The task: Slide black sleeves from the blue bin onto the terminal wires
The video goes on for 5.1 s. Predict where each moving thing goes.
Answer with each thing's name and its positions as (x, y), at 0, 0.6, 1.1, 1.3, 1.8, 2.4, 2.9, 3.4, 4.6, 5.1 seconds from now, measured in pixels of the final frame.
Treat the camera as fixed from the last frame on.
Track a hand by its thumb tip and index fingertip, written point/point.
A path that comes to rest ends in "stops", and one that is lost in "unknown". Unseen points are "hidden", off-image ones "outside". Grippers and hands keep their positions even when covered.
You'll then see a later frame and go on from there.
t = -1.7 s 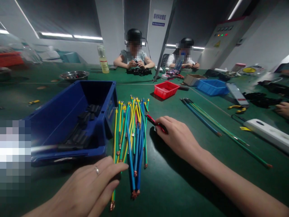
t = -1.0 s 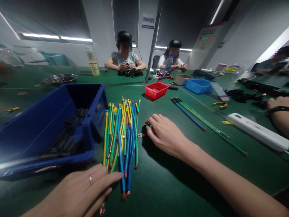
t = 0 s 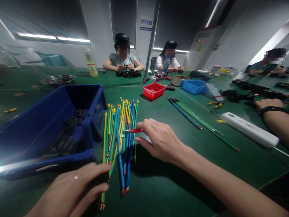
short red wire: (141, 130) (137, 157) (132, 160) (129, 164) (128, 154) (126, 157) (130, 154) (124, 163) (128, 161) (127, 162)
black sleeve: hidden hidden (107, 170) (115, 172) (110, 161) (108, 164) (108, 163) (102, 172) hidden (114, 167)
left hand: (103, 189)/(109, 167) (106, 182)/(113, 161) (105, 180)/(116, 161) (106, 184)/(120, 163) (105, 181)/(110, 153) (104, 178)/(108, 163) (101, 176)/(103, 162) (102, 185)/(110, 167) unknown
right hand: (137, 135)/(137, 133) (125, 164)/(138, 166) (123, 167)/(135, 168) (119, 171)/(131, 169) (121, 165)/(134, 157) (125, 161)/(129, 159) (125, 161)/(139, 156) (123, 169)/(134, 165) (124, 168)/(137, 164) (123, 171)/(136, 167)

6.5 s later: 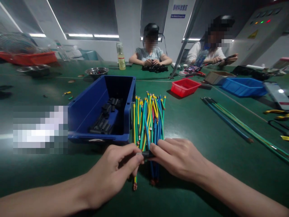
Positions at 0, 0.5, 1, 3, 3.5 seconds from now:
short red wire: (156, 155) (154, 152) (192, 106) hidden (212, 108)
black sleeve: (147, 155) (146, 152) (186, 102) (204, 101) (204, 101)
right hand: (151, 155)/(152, 151) (149, 157)/(153, 154) (190, 110)/(186, 106) (202, 111)/(196, 106) (162, 129)/(158, 113)

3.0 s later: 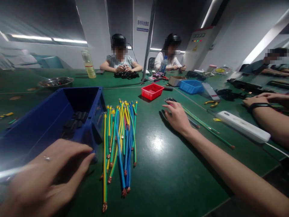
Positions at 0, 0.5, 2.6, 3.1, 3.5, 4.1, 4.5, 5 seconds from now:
yellow-green terminal wire: hidden hidden (146, 131) (144, 145) (144, 146) (140, 158) (144, 147) (143, 148)
black sleeve: hidden hidden (82, 165) (95, 160) (97, 161) (104, 171) (114, 154) (114, 156)
right hand: (165, 111)/(161, 107) (132, 136)/(128, 121) (148, 135)/(137, 131) (145, 144)/(134, 144) (142, 147)/(134, 147) (140, 161)/(129, 162) (142, 147)/(135, 149) (142, 149)/(135, 149)

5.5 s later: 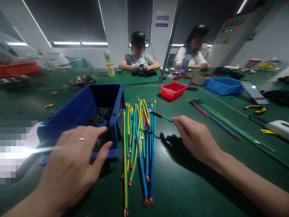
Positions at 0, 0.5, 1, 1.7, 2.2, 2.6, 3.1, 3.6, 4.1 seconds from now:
yellow-green terminal wire: (183, 126) (187, 122) (197, 123) (202, 126) (207, 122) (214, 121) (226, 121) (229, 123) (234, 126)
black sleeve: (157, 114) (164, 108) (173, 107) (178, 107) (184, 103) (190, 102) (200, 102) stops
left hand: (107, 145)/(106, 135) (111, 149)/(104, 153) unknown
right hand: (175, 124)/(172, 125) (176, 119)/(174, 118) (183, 115)/(184, 117) (189, 116)/(191, 115) (199, 118)/(202, 119) (204, 114)/(213, 121) (216, 114)/(224, 120) unknown

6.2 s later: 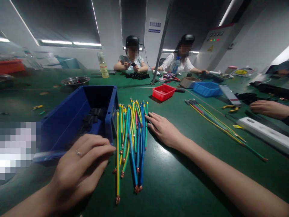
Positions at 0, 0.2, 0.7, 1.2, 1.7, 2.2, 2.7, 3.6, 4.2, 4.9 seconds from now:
yellow-green terminal wire: (146, 127) (158, 129) (177, 123) (156, 136) (153, 143) (147, 147) (150, 145) (150, 144) (150, 146) (151, 147)
black sleeve: hidden hidden hidden (99, 145) (102, 155) (105, 159) (111, 155) (122, 150) (124, 152) (126, 155)
left hand: (105, 155)/(113, 152) (101, 153)/(111, 151) (103, 153)/(110, 150) (106, 148)/(100, 142) (108, 157)/(100, 156) (113, 164)/(109, 157) (108, 161)/(111, 156) (107, 155)/(109, 148) (111, 157)/(111, 152) (113, 160)/(114, 154)
right hand: (147, 125)/(143, 118) (151, 122)/(152, 124) (165, 120)/(168, 122) (153, 133)/(153, 139) (146, 143)/(149, 147) (145, 148)/(146, 148) (147, 143)/(149, 145) (147, 142)/(149, 144) (146, 144)/(148, 146) (144, 146)/(146, 147)

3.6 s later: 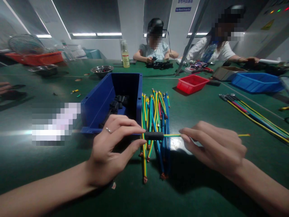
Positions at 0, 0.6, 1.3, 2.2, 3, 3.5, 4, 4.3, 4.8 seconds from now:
yellow-green terminal wire: (194, 136) (194, 137) (196, 139) (195, 138) (200, 136) (199, 136) (191, 136) (184, 138) (196, 125)
black sleeve: (154, 136) (156, 139) (158, 142) (156, 141) (155, 136) (155, 138) (153, 137) (151, 135) (161, 106)
left hand: (140, 138)/(144, 132) (143, 141)/(146, 136) (146, 144)/(148, 139) (140, 143)/(146, 132) (137, 139)/(145, 135) (136, 140)/(150, 134) (135, 137)/(143, 130) (135, 134)/(140, 137) (131, 129)/(132, 124)
right hand: (182, 134)/(182, 136) (180, 136)/(181, 138) (177, 137)/(178, 139) (178, 138)/(180, 139) (179, 138)/(179, 135) (177, 137)/(178, 135) (176, 138)/(174, 135) (177, 140)/(172, 137) (186, 123)/(190, 128)

